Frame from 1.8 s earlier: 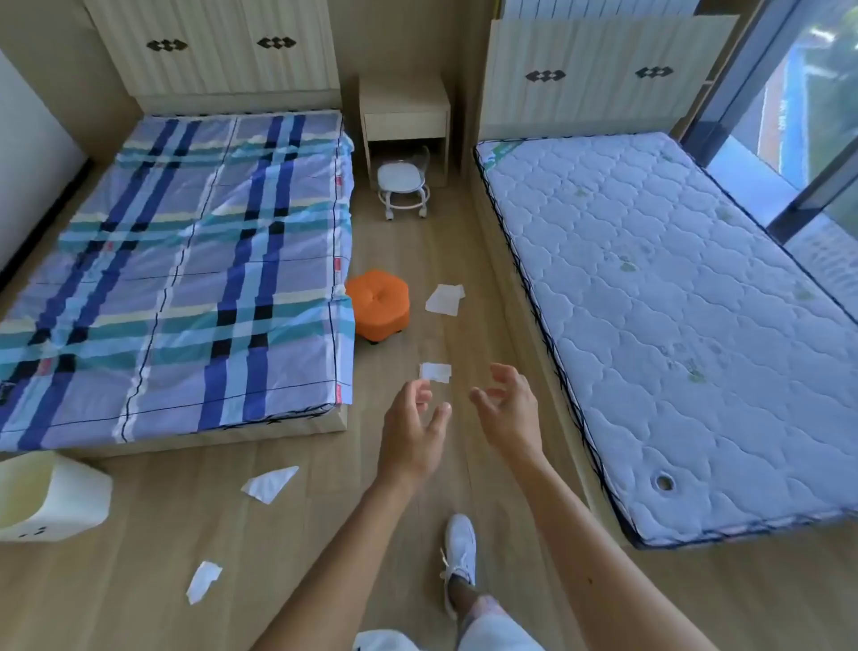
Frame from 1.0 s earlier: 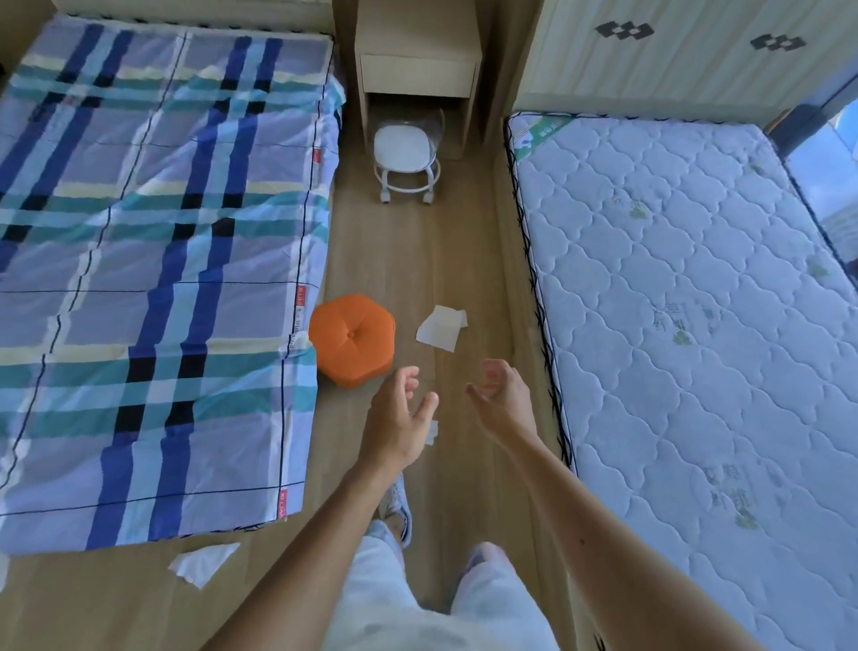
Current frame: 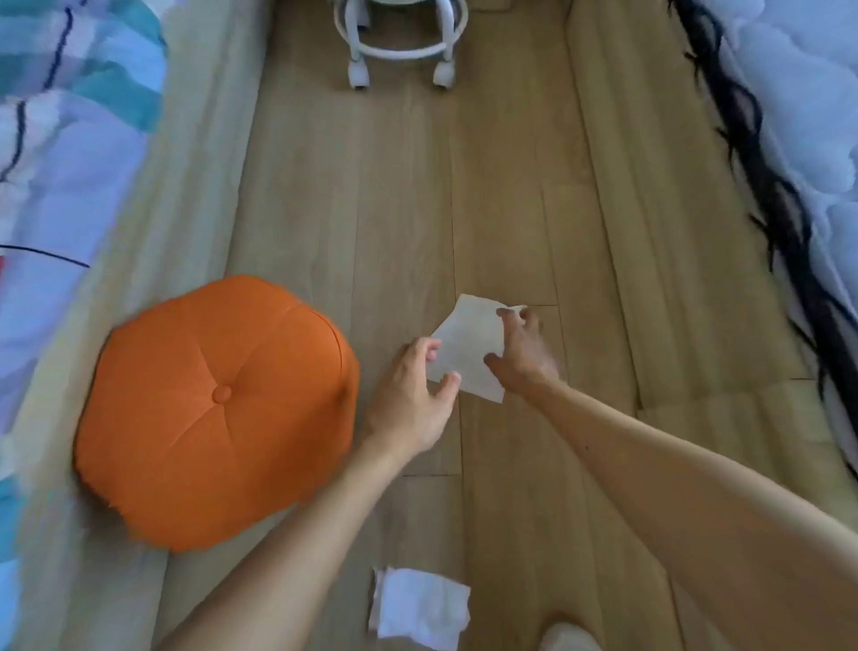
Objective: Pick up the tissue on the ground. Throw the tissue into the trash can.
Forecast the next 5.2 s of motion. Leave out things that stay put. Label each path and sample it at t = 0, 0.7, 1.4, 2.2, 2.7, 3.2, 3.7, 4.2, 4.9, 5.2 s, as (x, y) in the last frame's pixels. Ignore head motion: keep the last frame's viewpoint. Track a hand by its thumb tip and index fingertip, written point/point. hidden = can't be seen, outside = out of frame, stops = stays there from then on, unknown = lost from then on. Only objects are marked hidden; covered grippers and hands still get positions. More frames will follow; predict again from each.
white tissue: (472, 345) (473, 388) (398, 521) (397, 540) outside hidden hidden hidden hidden hidden
white tissue: (421, 607) (421, 607) (421, 607) (397, 492) outside hidden hidden hidden hidden hidden
left hand: (456, 369)/(441, 343) (474, 388)/(460, 343) (372, 534)/(387, 503) (393, 522)/(377, 488) outside unknown
right hand: (492, 357)/(504, 313) (468, 377)/(468, 378) (418, 630)/(411, 593) (408, 516)/(413, 505) unknown

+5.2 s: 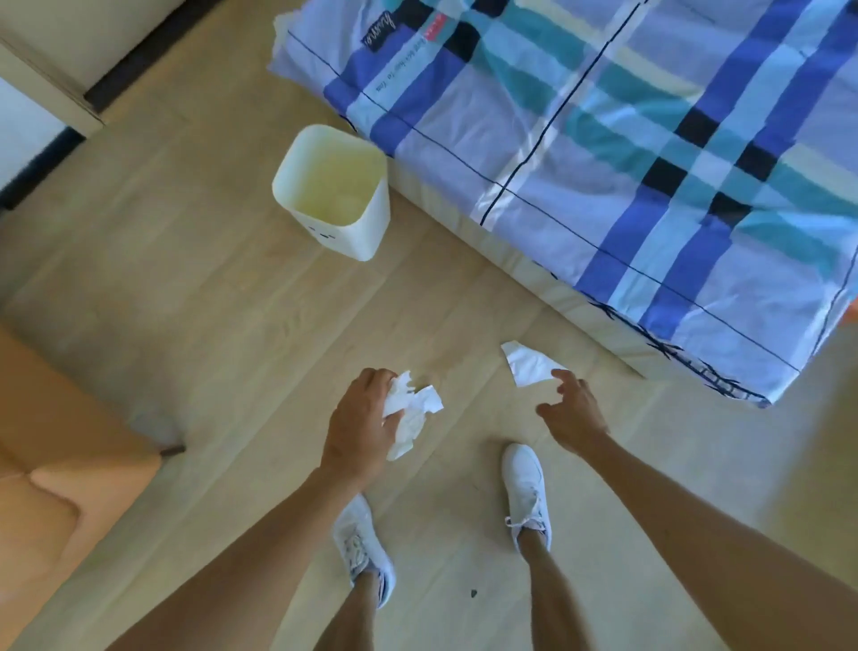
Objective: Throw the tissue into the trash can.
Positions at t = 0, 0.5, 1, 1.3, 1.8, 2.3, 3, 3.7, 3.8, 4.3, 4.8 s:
white tissue: (404, 419) (424, 421) (433, 414) (431, 417) (387, 403) (268, 360) outside outside outside outside (200, 16)
white tissue: (530, 364) (530, 364) (537, 365) (527, 361) (414, 389) hidden hidden hidden hidden hidden hidden
small white tissue: (428, 400) (428, 400) (428, 400) (393, 420) hidden hidden hidden hidden hidden hidden hidden
left hand: (395, 413)/(395, 388) (420, 421)/(424, 410) (429, 418)/(435, 404) (428, 420)/(426, 408) (391, 396)/(385, 401) (274, 354)/(265, 329) (13, 72)/outside outside outside outside (206, 15)/(208, 14)
right hand: (539, 413)/(554, 380) (501, 385)/(510, 353) (497, 370)/(515, 360) (496, 367)/(511, 359) (416, 370)/(412, 379) (293, 322)/(287, 335) (141, 118)/(157, 106) outside outside outside (303, 54)/(324, 52)

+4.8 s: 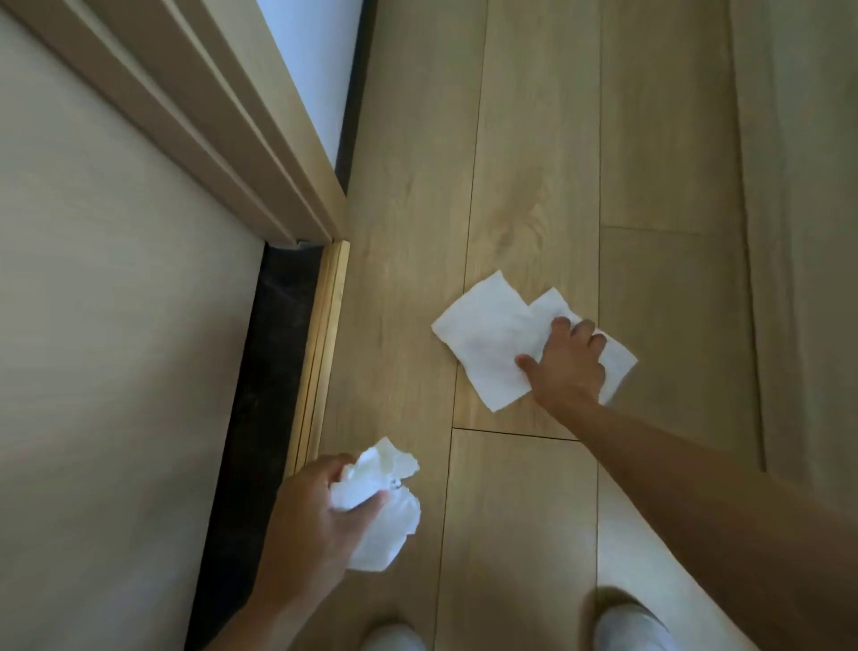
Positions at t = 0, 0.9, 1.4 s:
pair of white tissues: (526, 341) hidden outside

